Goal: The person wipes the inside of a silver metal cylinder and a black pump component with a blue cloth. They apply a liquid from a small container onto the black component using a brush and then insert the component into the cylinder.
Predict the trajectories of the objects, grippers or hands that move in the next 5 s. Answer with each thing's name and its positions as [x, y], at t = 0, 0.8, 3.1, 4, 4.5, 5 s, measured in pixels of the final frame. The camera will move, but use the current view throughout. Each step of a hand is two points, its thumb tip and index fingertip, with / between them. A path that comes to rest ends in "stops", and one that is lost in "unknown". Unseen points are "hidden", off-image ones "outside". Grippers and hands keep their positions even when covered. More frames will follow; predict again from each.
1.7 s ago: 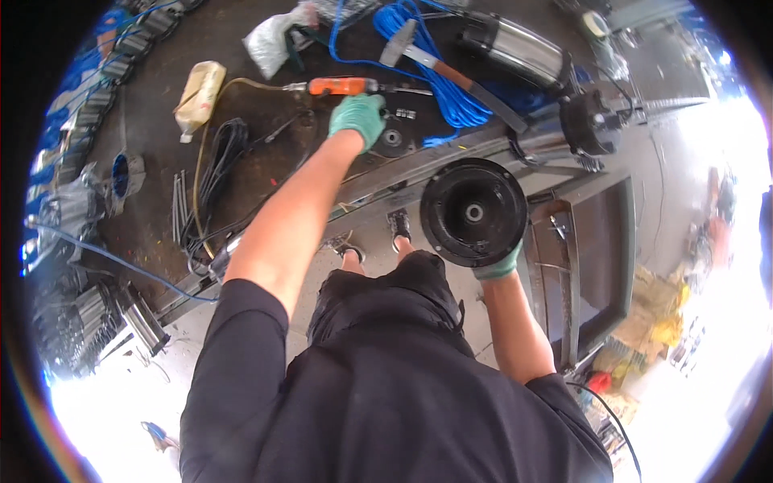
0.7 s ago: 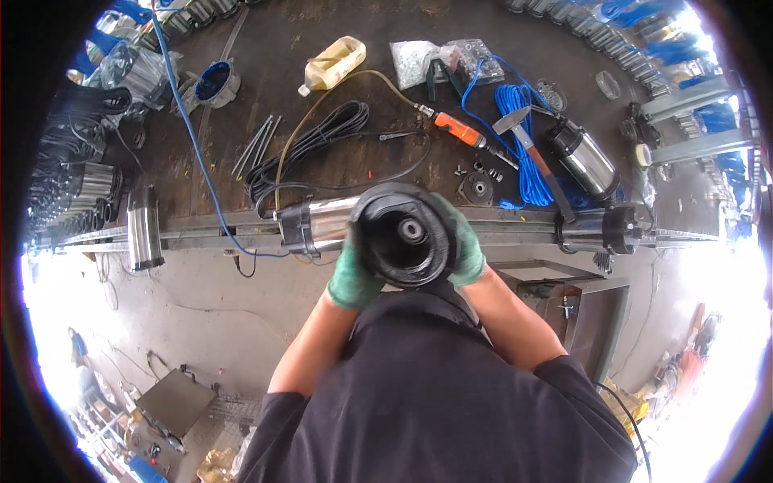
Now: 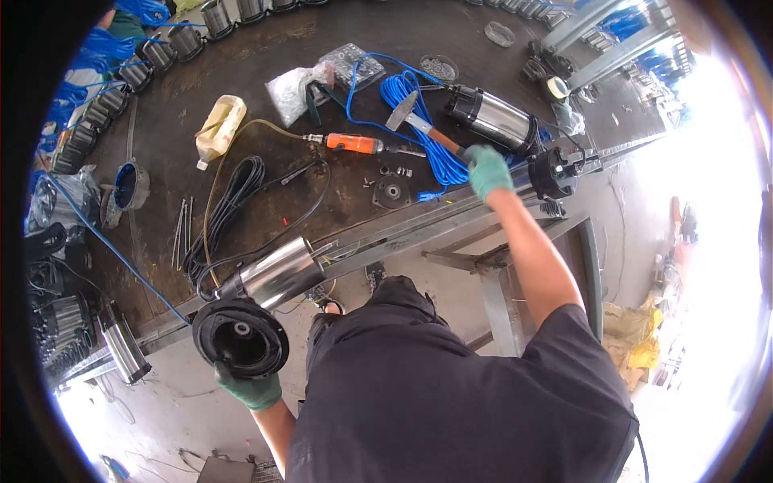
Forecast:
black round pump housing: [240, 338] [247, 350] [268, 284] [311, 296] [292, 286] [302, 296]
blue cloth: [495, 152] [500, 121] [529, 76] [412, 254] [359, 331] [432, 299]
left hand: [217, 359]/[223, 320] [225, 377]/[223, 335] [236, 307]/[240, 267] [300, 311]/[289, 268] [243, 312]/[270, 262] [265, 317]/[276, 273]
right hand: [473, 161]/[468, 152] [496, 119]/[500, 126] outside [339, 290]/[321, 285] [340, 302]/[340, 290] [324, 289]/[322, 288]

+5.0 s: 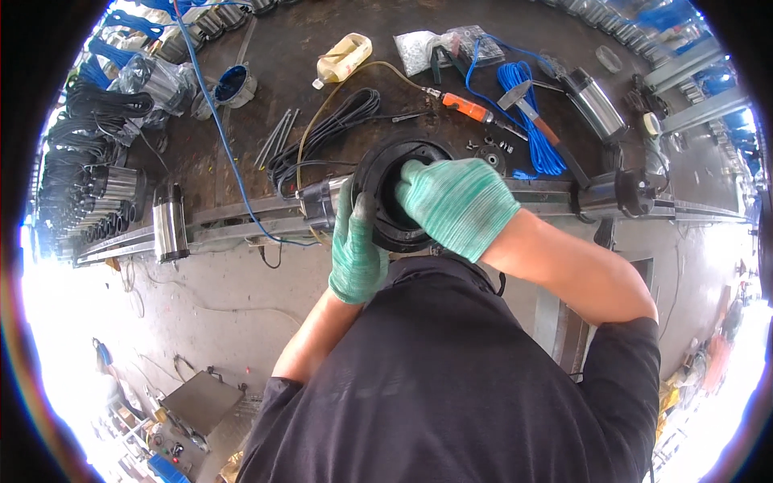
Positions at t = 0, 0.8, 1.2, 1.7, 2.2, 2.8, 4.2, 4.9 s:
black round pump housing: [401, 191] [383, 197] [363, 209] [393, 200] [384, 178] [308, 147] [256, 116] [268, 99]
blue cloth: [502, 254] [553, 264] [603, 116] [559, 109] stops
left hand: [360, 195]/[381, 165] [328, 197]/[353, 176] [310, 215]/[337, 186] [342, 211]/[356, 183] [362, 217]/[361, 156] [270, 170]/[314, 118] [234, 127]/[256, 109] [254, 102]/[254, 95]
right hand: [421, 196]/[418, 196] [564, 261]/[557, 256] [665, 142]/[667, 140] [551, 100]/[554, 90] [422, 186]/[383, 158] [339, 171]/[337, 120] [364, 27]/[367, 30] [373, 37]/[374, 35]

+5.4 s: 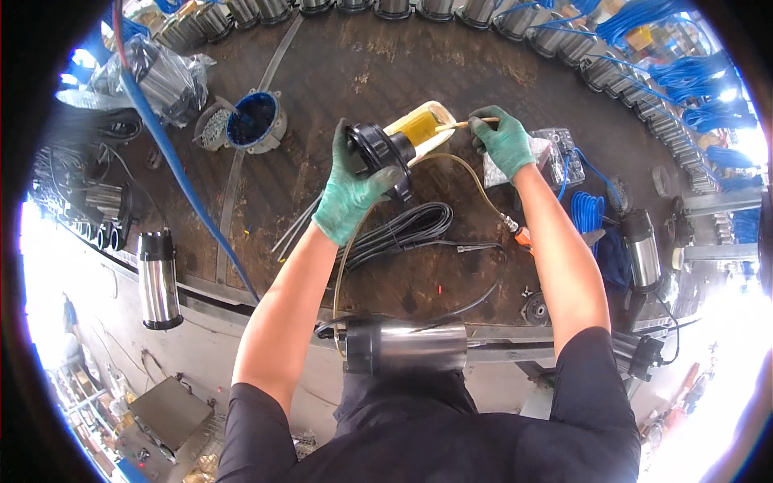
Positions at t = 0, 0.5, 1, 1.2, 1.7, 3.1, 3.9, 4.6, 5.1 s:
black round pump housing: [382, 157] [393, 118] [384, 119] [388, 120] [388, 121] [405, 129] [413, 152] [407, 164] [368, 164]
wooden-handled brush: [459, 124] [467, 95] [449, 110] [452, 96] [453, 106] [459, 79] [455, 68] [462, 72] [464, 118]
left hand: [395, 172]/[349, 118] [410, 134]/[379, 80] [410, 145]/[368, 86] [412, 144]/[366, 86] [409, 135]/[364, 86] [418, 160]/[392, 88] [418, 210]/[388, 98] [399, 205]/[386, 101] [374, 191]/[349, 121]
right hand: [474, 121]/[473, 119] [494, 90]/[489, 90] [470, 105]/[466, 104] [466, 96]/[463, 95] [464, 110]/[462, 106] [465, 46]/[471, 55] [466, 28]/[468, 45] [489, 40]/[481, 53] [467, 120]/[464, 113]

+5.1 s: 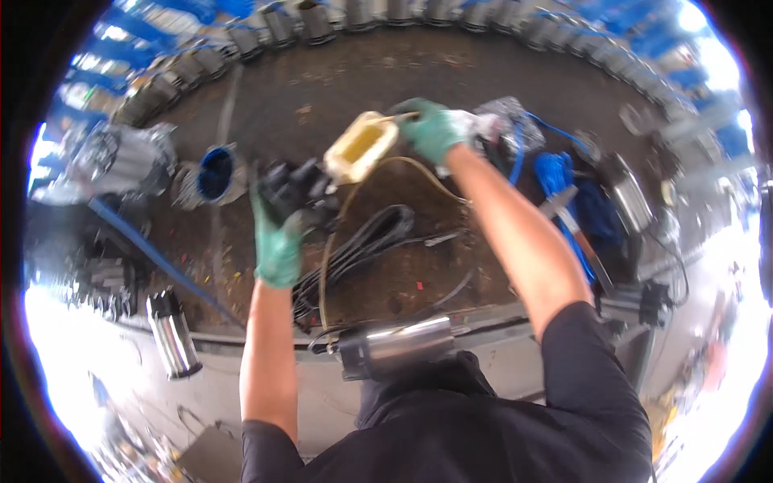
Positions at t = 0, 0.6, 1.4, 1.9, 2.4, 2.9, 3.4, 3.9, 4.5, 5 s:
black round pump housing: [300, 193] [310, 280] [462, 271] [447, 362] [415, 417] [377, 451] [406, 396] [485, 352] [509, 352] [517, 384]
blue cloth: [597, 215] [587, 202] [588, 404] [485, 465] outside outside [498, 468] outside [600, 470] [587, 454]
left hand: [304, 216]/[279, 161] [297, 316]/[293, 247] [487, 302]/[460, 221] [481, 401]/[391, 307] [434, 430]/[402, 418] outside/[332, 350] [337, 427]/[408, 341] [413, 361]/[505, 327] [532, 403]/[497, 304] [543, 416]/[495, 329]
right hand: [395, 120]/[392, 114] [587, 215]/[596, 199] [522, 327]/[536, 279] [510, 342]/[513, 294] [475, 262]/[478, 208] [395, 453]/[358, 411] [485, 333]/[474, 321] [552, 399]/[562, 369] [562, 397]/[566, 373] [545, 370]/[544, 337]

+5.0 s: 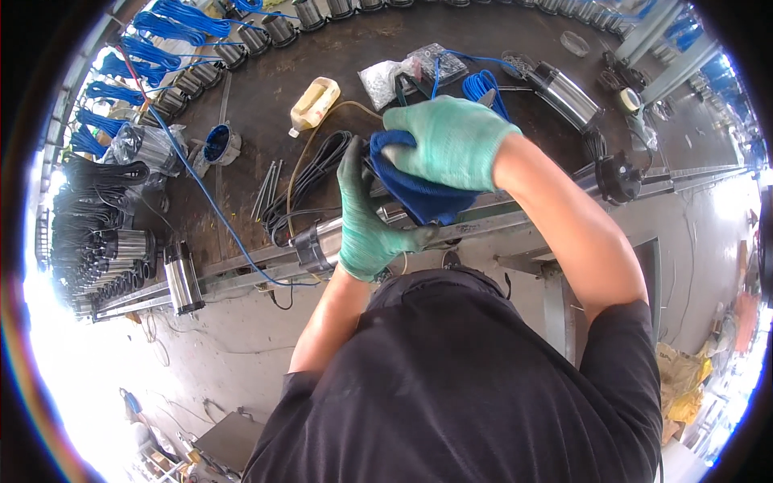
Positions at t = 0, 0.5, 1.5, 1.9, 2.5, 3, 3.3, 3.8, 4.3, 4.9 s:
black round pump housing: [389, 184] [371, 174] [340, 191] [367, 214] [399, 212] [403, 203] [453, 207] [481, 223] [507, 211] [502, 222]
blue cloth: [420, 185] [488, 204] [396, 223] [482, 183] [460, 223] [561, 103] [548, 121] stops
left hand: [440, 232]/[358, 137] [307, 169]/[385, 136] [325, 186]/[333, 144] [371, 189]/[338, 153] [369, 175]/[338, 141] [342, 205]/[375, 175] [419, 212]/[454, 197] [449, 210]/[487, 211] [444, 250]/[447, 246] [366, 359]/[367, 362]
right hand: [397, 152]/[406, 141] [485, 194]/[479, 165] [397, 211]/[385, 188] [490, 162]/[480, 118] [442, 191]/[427, 170] [564, 88]/[562, 76] [509, 145]/[508, 128] [494, 239]/[491, 215] [508, 219]/[511, 201] [493, 188]/[498, 171]

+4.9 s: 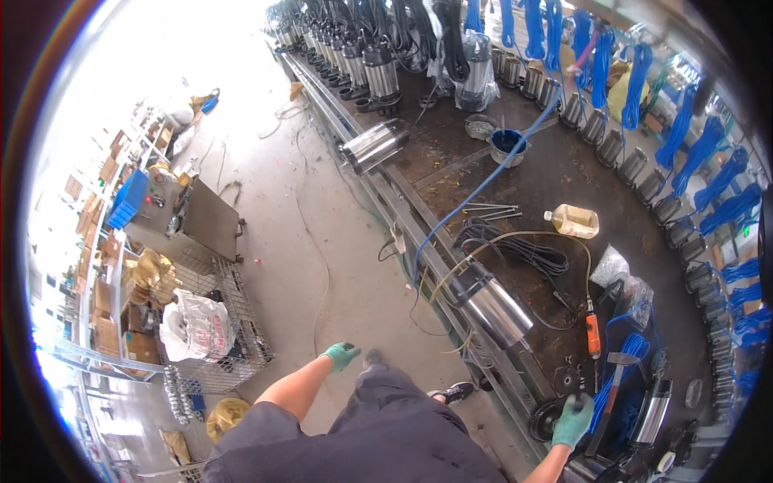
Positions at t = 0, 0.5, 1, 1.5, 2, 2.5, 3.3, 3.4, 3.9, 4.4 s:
small red container: hidden hidden [426, 222] [426, 222] [426, 222] [446, 229] [322, 206] [312, 207] [339, 253] [431, 331]
red-stained wooden brush: hidden hidden hidden hidden hidden hidden hidden hidden [336, 262] [429, 359]
left hand: [360, 350]/[354, 350] [297, 360]/[301, 364] [278, 364]/[282, 368] [249, 296]/[252, 298] [260, 297]/[260, 301] [266, 340]/[265, 346] [307, 224]/[321, 200] [299, 221]/[318, 197] [321, 265]/[348, 231] [407, 336]/[448, 308]
right hand: [568, 399]/[581, 395] [471, 403]/[479, 400] [443, 366]/[447, 365] [379, 277]/[386, 276] [410, 228]/[425, 224] [447, 231]/[458, 226] [320, 214]/[335, 197] [306, 211]/[320, 192] [306, 271]/[320, 249] [419, 363]/[431, 363]

